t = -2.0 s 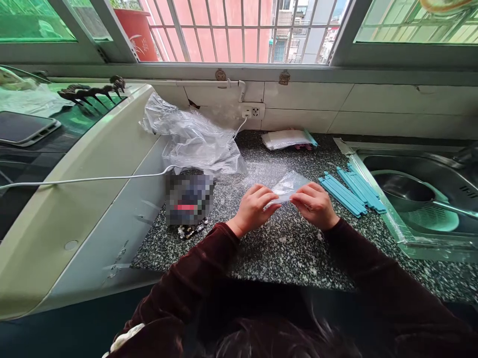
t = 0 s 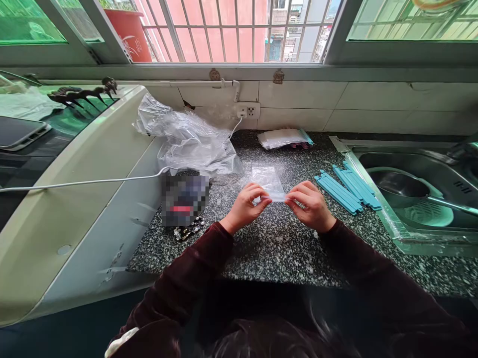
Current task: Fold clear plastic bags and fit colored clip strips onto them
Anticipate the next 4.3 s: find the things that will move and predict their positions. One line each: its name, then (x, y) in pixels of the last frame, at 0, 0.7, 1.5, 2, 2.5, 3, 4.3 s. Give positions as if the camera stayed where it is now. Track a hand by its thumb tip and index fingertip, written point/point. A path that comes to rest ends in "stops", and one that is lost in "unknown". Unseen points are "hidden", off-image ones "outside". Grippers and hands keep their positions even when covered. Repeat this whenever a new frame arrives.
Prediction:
small clear plastic bag: (269, 185) (266, 193) (265, 187) (264, 191) (269, 193) (269, 201) (267, 201)
teal clip strip: hidden hidden (327, 190) (319, 192) (287, 188) (274, 194) (272, 198)
left hand: (273, 200)/(269, 201) (272, 204)/(270, 207) (256, 189)/(255, 193) (259, 186)/(254, 191) (266, 191)/(263, 193) (270, 196)/(267, 200) (265, 193)/(261, 203)
right hand: (286, 199)/(287, 202) (287, 196)/(288, 200) (318, 188)/(333, 194) (312, 189)/(322, 194) (292, 192)/(288, 187) (281, 196)/(278, 192) (286, 195)/(289, 198)

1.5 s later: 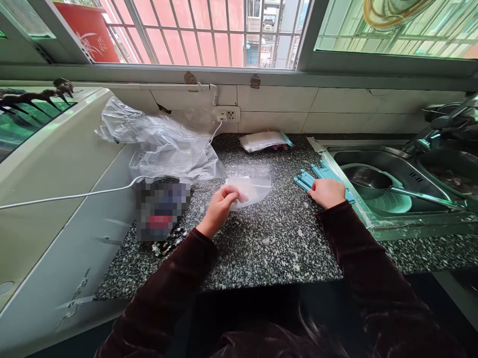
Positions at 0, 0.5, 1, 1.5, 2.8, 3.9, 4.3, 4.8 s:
small clear plastic bag: (249, 191) (248, 194) (252, 196) (253, 204) stops
teal clip strip: (308, 188) (301, 191) (269, 190) (258, 197) (257, 201) (256, 197) stops
left hand: (239, 193)/(238, 198) (242, 191)/(238, 196) (249, 195)/(247, 196) (253, 200)/(252, 203) (248, 197)/(246, 206) (235, 186)/(242, 204) (235, 186)/(247, 202) (233, 186)/(246, 201)
right hand: (300, 187)/(313, 192) (295, 189)/(304, 193) (274, 194)/(271, 189) (264, 198)/(262, 195) (270, 197)/(273, 200) (268, 200)/(266, 198) stops

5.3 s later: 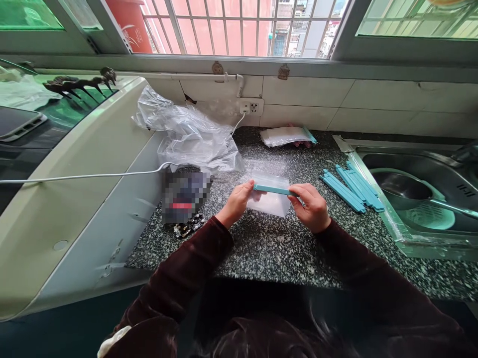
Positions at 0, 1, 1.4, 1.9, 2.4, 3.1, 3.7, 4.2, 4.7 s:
small clear plastic bag: (269, 197) (268, 197) (267, 195) (266, 194) (264, 193) (261, 190) (261, 190) (262, 191) (265, 188)
teal clip strip: (273, 190) (278, 188) (283, 186) (290, 186) (300, 184) (301, 180) (302, 183) (303, 188) (315, 183)
left hand: (253, 179)/(262, 196) (262, 180)/(263, 194) (261, 179)/(262, 194) (258, 178)/(260, 192) (255, 175)/(257, 190) (250, 172)/(254, 188) (252, 174)/(255, 188) (253, 174)/(256, 189) (262, 188)/(260, 187)
right hand: (290, 196)/(285, 191) (293, 192)/(290, 189) (297, 190)/(295, 187) (304, 187)/(300, 183) (312, 184)/(307, 179) (324, 177)/(316, 172) (307, 183)/(312, 174) (294, 191)/(295, 185) (304, 184)/(306, 180)

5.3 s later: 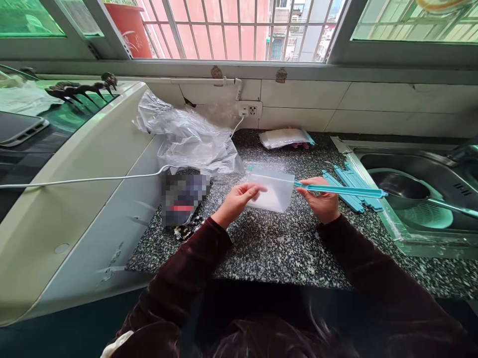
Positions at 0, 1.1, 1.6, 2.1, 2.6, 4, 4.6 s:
teal clip strip: (305, 186) (297, 194) (292, 192) (291, 192) (280, 193) (269, 190) (268, 189)
left hand: (261, 187)/(265, 192) (262, 189)/(256, 189) (258, 185)/(250, 188) (260, 187)/(253, 191) (263, 189)/(255, 195) (266, 193)/(261, 194) (265, 196)/(261, 193)
right hand: (297, 187)/(299, 184) (290, 195)/(289, 193) (294, 195)/(296, 187) (297, 193)/(298, 191) (293, 194)/(293, 192) (283, 197)/(282, 196) (283, 196)/(281, 195)

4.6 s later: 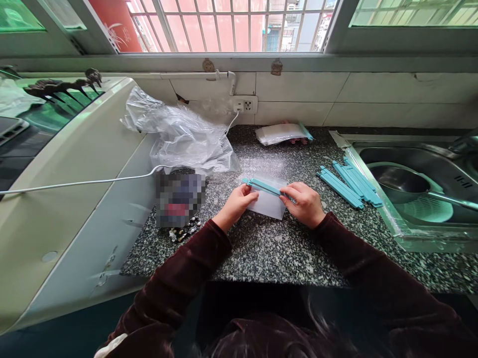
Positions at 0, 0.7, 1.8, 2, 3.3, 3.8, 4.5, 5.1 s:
small clear plastic bag: (266, 198) (264, 202) (268, 205) (268, 205) (287, 179) (291, 176) (281, 188) (282, 194)
teal clip strip: (264, 187) (262, 190) (268, 197) (269, 197) (291, 169) (297, 166) (281, 186) (277, 193)
left hand: (262, 195)/(258, 192) (261, 185)/(252, 197) (266, 196)/(259, 200) (262, 191)/(256, 194) (267, 196)/(264, 204) (264, 198)/(262, 203) (265, 197)/(260, 184) (262, 200)/(262, 193)
right hand: (280, 195)/(278, 193) (275, 197)/(273, 195) (278, 205)/(287, 208) (279, 204)/(290, 209) (305, 181)/(305, 179) (311, 177)/(311, 177) (297, 193)/(297, 191) (293, 200)/(291, 196)

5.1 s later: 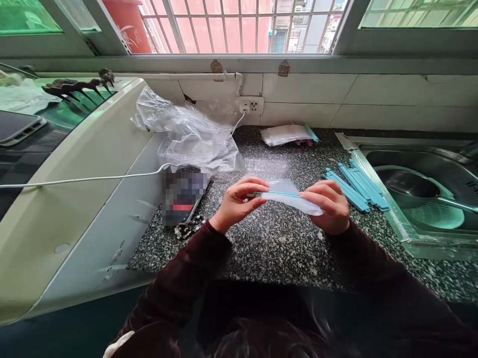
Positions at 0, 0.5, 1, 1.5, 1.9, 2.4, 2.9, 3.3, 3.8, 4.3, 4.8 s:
small clear plastic bag: (287, 195) (280, 186) (278, 182) (276, 182) (279, 189) (271, 183) (284, 156) (292, 131) (285, 133) stops
teal clip strip: (282, 194) (282, 191) (278, 187) (275, 188) (277, 195) (268, 187) (288, 140) (317, 107) (308, 127) stops
left hand: (268, 200)/(267, 193) (261, 191)/(258, 188) (253, 183)/(255, 184) (248, 180)/(251, 181) (250, 183)/(255, 183) (247, 178)/(251, 178) (275, 173)/(269, 171) (274, 146)/(270, 151) (271, 143)/(267, 138) (209, 131)/(209, 124) (181, 133)/(171, 123)
right hand: (298, 201)/(296, 197) (291, 194)/(291, 196) (295, 189)/(292, 193) (298, 189)/(293, 192) (297, 189)/(294, 192) (293, 194)/(291, 187) (310, 153)/(310, 150) (323, 123)/(326, 123) (308, 132)/(310, 135) (236, 134)/(238, 136) (208, 106)/(209, 114)

